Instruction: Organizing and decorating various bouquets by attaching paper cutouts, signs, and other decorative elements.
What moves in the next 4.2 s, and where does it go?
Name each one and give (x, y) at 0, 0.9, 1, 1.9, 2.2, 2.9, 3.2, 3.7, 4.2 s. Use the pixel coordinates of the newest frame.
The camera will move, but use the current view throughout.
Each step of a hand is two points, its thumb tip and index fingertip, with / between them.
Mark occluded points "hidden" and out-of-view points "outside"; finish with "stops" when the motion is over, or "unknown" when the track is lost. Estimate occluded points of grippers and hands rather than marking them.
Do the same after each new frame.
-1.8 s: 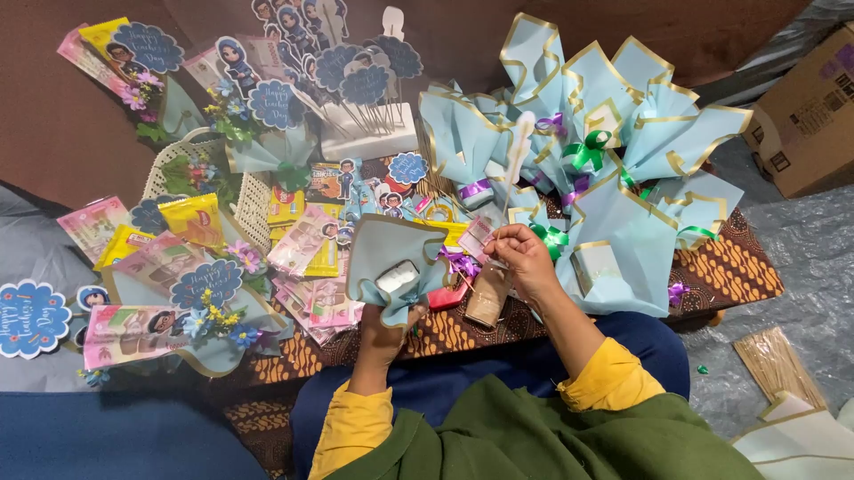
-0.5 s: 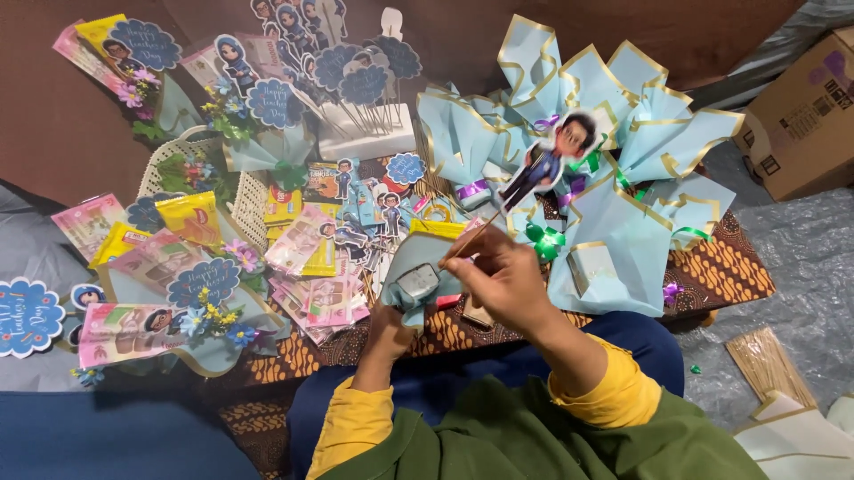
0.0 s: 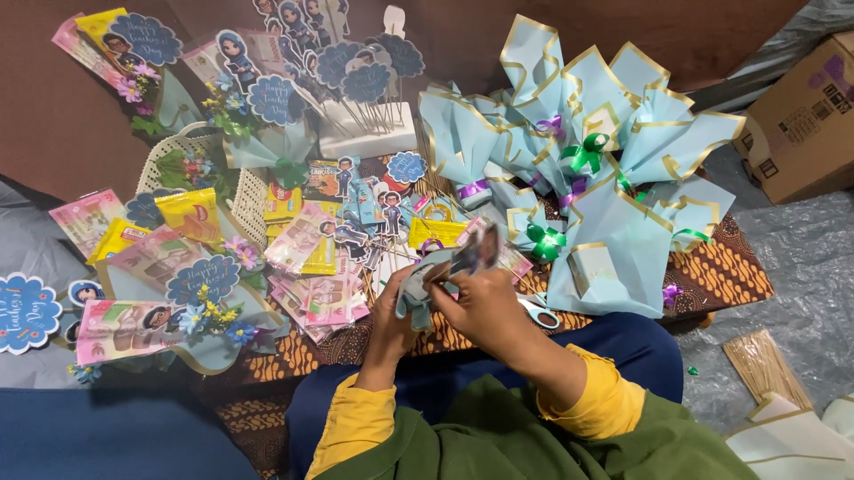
light blue gold-edged bouquet wrap with foam base: (419, 288) (426, 268) (426, 268) (425, 262) (426, 264) (422, 267) (420, 263) (421, 261) (424, 290)
male teacher paper cutout on a stick: (474, 251) (445, 182) (441, 177) (476, 190) (479, 165) (474, 171) (475, 188) (485, 159) (502, 257)
left hand: (437, 292)/(426, 264) (438, 303)/(430, 290) (432, 313)/(429, 293) (452, 308)/(436, 284) (450, 305)/(434, 282) (435, 307)/(428, 274) (437, 302)/(428, 271) (446, 304)/(432, 274) (429, 305)/(430, 274)
right hand: (429, 287)/(441, 288) (433, 268)/(436, 266) (431, 267)/(434, 267) (433, 263)/(448, 270) (440, 256)/(429, 224) (430, 232)/(442, 231) (443, 226)/(440, 230) (446, 230)/(472, 192) (445, 274)/(452, 273)

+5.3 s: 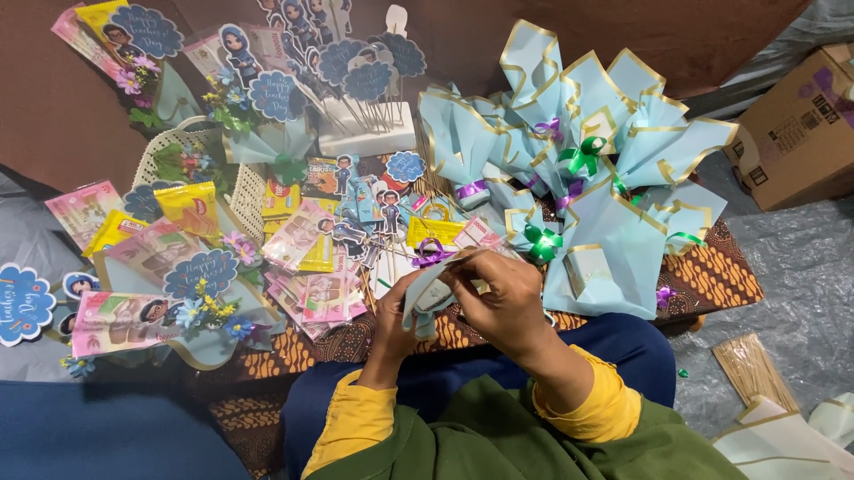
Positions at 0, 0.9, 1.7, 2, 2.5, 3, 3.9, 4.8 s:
light blue gold-edged bouquet wrap with foam base: (427, 295) (421, 282) (437, 273) (431, 280) (425, 282) (427, 286) (426, 281) (384, 259)
male teacher paper cutout on a stick: (467, 261) (448, 234) (443, 205) (453, 226) (456, 222) (445, 220) (417, 224) (345, 189)
left hand: (436, 303)/(433, 271) (446, 316)/(433, 298) (439, 318)/(434, 285) (428, 324)/(435, 288) (424, 325)/(429, 289) (395, 365)/(399, 332) (421, 335)/(419, 304) (405, 315)/(390, 277)
right hand: (451, 267)/(454, 274) (435, 262)/(441, 266) (430, 216)/(435, 207) (439, 238)/(441, 232) (438, 235)/(444, 230) (426, 230)/(433, 224) (412, 238)/(411, 227) (394, 197)/(390, 154)

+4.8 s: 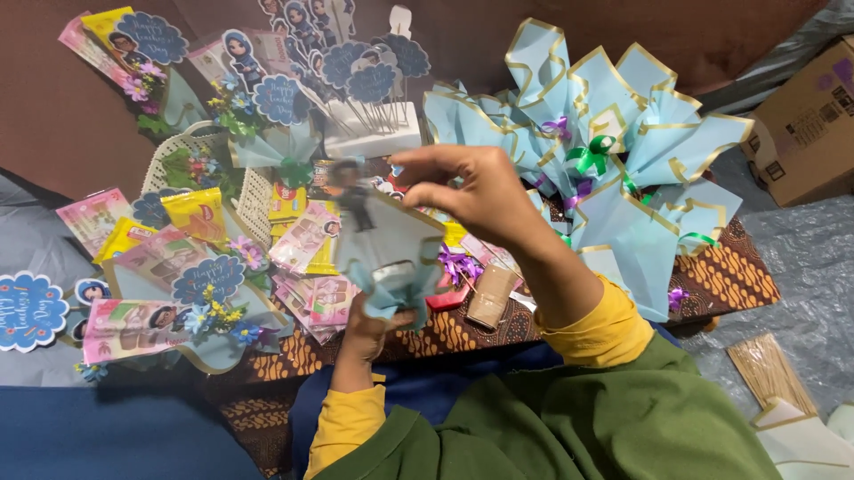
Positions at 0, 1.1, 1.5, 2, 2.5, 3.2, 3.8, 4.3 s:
light blue gold-edged bouquet wrap with foam base: (391, 263) (280, 273) (282, 275) (313, 260) (337, 255) (372, 256) (401, 256) (394, 252)
male teacher paper cutout on a stick: (351, 193) (164, 237) (167, 244) (221, 213) (271, 198) (319, 183) (370, 186) (359, 177)
hijab teacher paper cutout on a stick: hidden hidden hidden hidden (388, 179) (421, 133) (413, 163) (533, 56)
left hand: (412, 318)/(397, 281) (349, 301)/(319, 273) (353, 301)/(315, 272) (376, 298)/(345, 269) (392, 302)/(373, 273) (415, 316)/(398, 289) (434, 317)/(416, 285) (419, 313)/(411, 278)
right hand: (397, 203)/(392, 160) (410, 239)/(415, 235) (416, 232)/(417, 229) (385, 179)/(394, 172) (379, 158)/(382, 156) (428, 111)/(429, 107) (413, 174)/(416, 155) (531, 77)/(542, 78)

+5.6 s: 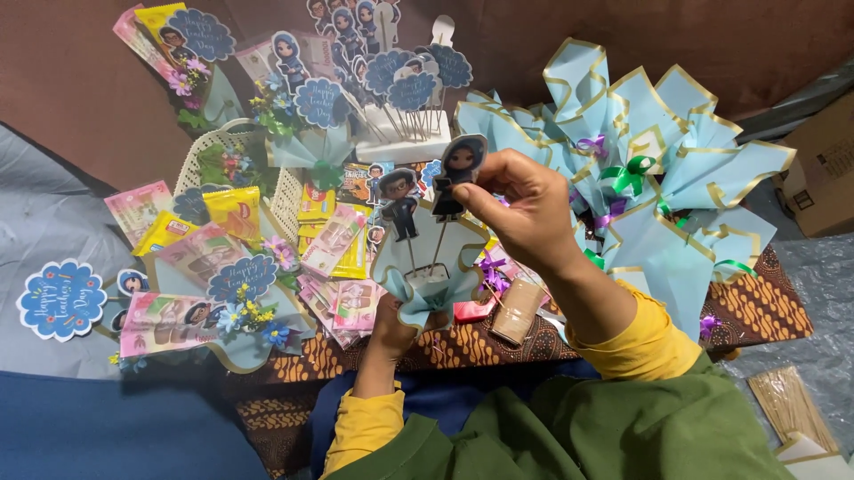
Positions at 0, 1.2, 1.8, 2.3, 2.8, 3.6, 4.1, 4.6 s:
light blue gold-edged bouquet wrap with foam base: (427, 271) (428, 267) (434, 272) (436, 272) (415, 265) (380, 252) (393, 256) (405, 259)
male teacher paper cutout on a stick: (399, 203) (400, 185) (399, 191) (403, 187) (374, 195) (325, 172) (345, 176) (360, 179)
hijab teacher paper cutout on a stick: (456, 176) (431, 179) (434, 186) (436, 189) (411, 189) (361, 166) (381, 171) (395, 175)
blue Happy Teachers' Day sign on a stick: (435, 173) (435, 173) (435, 173) (435, 173) (435, 173) (435, 173) (445, 138) (453, 108)
left hand: (460, 320)/(441, 279) (464, 321)/(443, 300) (469, 327)/(449, 298) (471, 326)/(451, 302) (454, 321)/(435, 283) (426, 298)/(403, 263) (435, 303)/(413, 267) (445, 303)/(423, 271)
right hand: (455, 192)/(459, 174) (434, 191)/(432, 187) (436, 195)/(431, 188) (440, 204)/(437, 196) (444, 182)/(435, 166) (486, 216)/(483, 213) (487, 202)/(488, 198) (483, 206)/(476, 199)

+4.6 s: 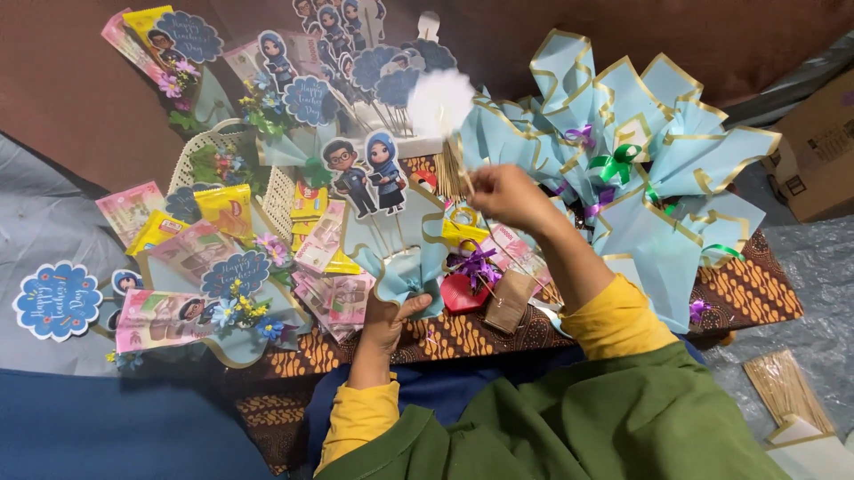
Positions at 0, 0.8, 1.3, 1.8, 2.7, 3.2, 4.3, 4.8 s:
light blue gold-edged bouquet wrap with foam base: (398, 253) (409, 270) (424, 269) (422, 272) (402, 268) (400, 267) (376, 258) (373, 252)
male teacher paper cutout on a stick: (351, 176) (380, 183) (391, 183) (397, 181) (388, 186) (393, 191) (318, 198) (320, 182)
hijab teacher paper cutout on a stick: (386, 171) (410, 177) (426, 181) (429, 181) (419, 178) (419, 178) (353, 180) (351, 166)
blue Happy Teachers' Day sign on a stick: (440, 103) hidden hidden hidden hidden hidden (432, 193) (432, 193)
left hand: (438, 296)/(416, 266) (447, 304)/(431, 280) (456, 314)/(435, 282) (456, 316)/(439, 285) (422, 308)/(427, 284) (437, 308)/(432, 280) (379, 300)/(397, 274) (417, 295)/(404, 267)
right hand: (474, 199)/(466, 193) (413, 229)/(421, 227) (429, 223)/(435, 218) (433, 219)/(442, 227) (404, 228)/(406, 237) (405, 236)/(408, 243) (475, 169)/(473, 159) (462, 230)/(464, 221)

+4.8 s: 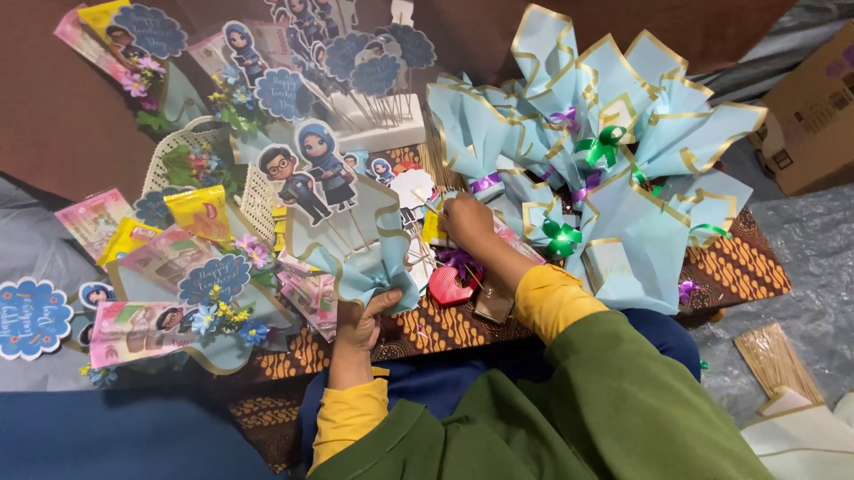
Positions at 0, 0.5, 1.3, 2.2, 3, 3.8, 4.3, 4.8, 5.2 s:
light blue gold-edged bouquet wrap with foam base: (354, 253) (349, 254) (373, 255) (386, 265) (395, 279) (395, 276) (397, 272) (391, 262) (393, 263)
male teacher paper cutout on a stick: (294, 184) (286, 182) (325, 184) (346, 201) (375, 244) (380, 238) (379, 238) (353, 205) (358, 200)
hijab teacher paper cutout on a stick: (326, 165) (318, 165) (358, 170) (376, 184) (400, 222) (400, 223) (401, 219) (381, 186) (384, 181)
blue Happy Teachers' Day sign on a stick: (412, 188) (412, 198) (529, 84) (463, 107) (459, 138) (486, 143) (484, 148) (441, 160) (432, 171)
left hand: (401, 295)/(387, 266) (400, 286)/(392, 259) (415, 300)/(393, 269) (423, 302)/(406, 274) (434, 309)/(412, 280) (390, 350)/(378, 319) (420, 299)/(406, 267) (419, 302)/(407, 269) (432, 302)/(413, 277)
right hand: (446, 224)/(448, 216) (460, 212)/(460, 195) (476, 147)/(485, 150) (430, 193)/(439, 190) (430, 217)/(436, 212) (446, 216)/(450, 210) (441, 218)/(447, 213) (426, 215)/(425, 216) (421, 230)/(421, 230)

